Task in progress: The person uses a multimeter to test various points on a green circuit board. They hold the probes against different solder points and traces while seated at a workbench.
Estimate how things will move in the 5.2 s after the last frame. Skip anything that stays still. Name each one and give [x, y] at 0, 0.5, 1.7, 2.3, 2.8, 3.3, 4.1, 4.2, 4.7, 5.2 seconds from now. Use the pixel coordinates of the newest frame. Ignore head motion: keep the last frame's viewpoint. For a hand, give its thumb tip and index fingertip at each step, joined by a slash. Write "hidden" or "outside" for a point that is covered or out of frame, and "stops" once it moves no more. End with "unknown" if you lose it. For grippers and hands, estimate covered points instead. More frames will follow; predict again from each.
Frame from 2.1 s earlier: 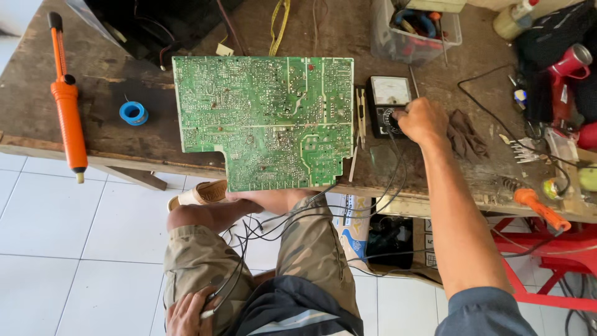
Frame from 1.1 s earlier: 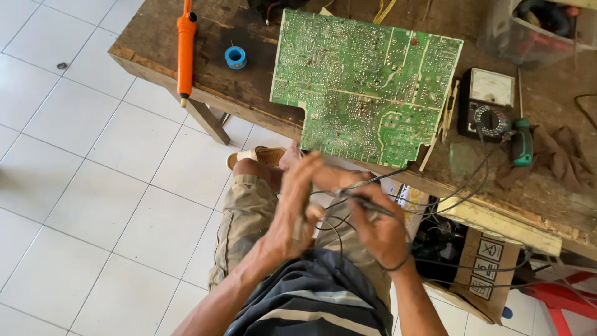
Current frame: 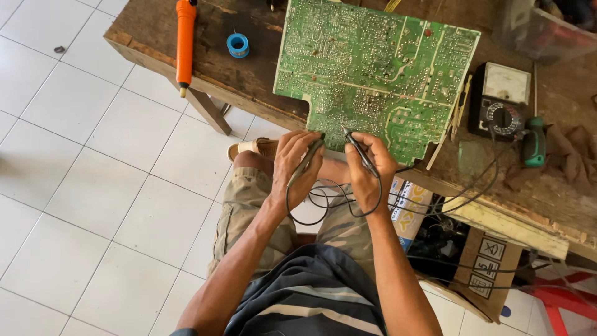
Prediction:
black multimeter probe: [360, 151] [352, 161] [351, 159] [353, 158] [351, 153] stops
right hand: [350, 145]/[354, 135] [341, 154]/[344, 146] [342, 155]/[346, 144] [343, 152]/[347, 143] [341, 146]/[344, 135] stops

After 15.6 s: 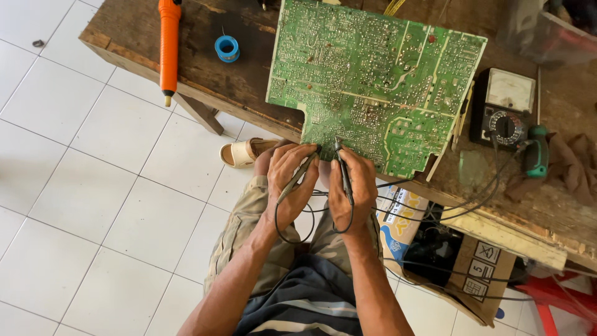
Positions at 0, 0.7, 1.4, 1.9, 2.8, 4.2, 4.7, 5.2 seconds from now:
black multimeter probe: [344, 172] [377, 157] [375, 138] [376, 137] [373, 139] [370, 151] [381, 149] [375, 148]
right hand: [337, 162]/[342, 152] [361, 148]/[359, 137] [356, 132]/[354, 134] [357, 132]/[356, 133] [354, 134]/[352, 135] [352, 142]/[350, 139] [359, 141]/[359, 138] [355, 140]/[355, 139]

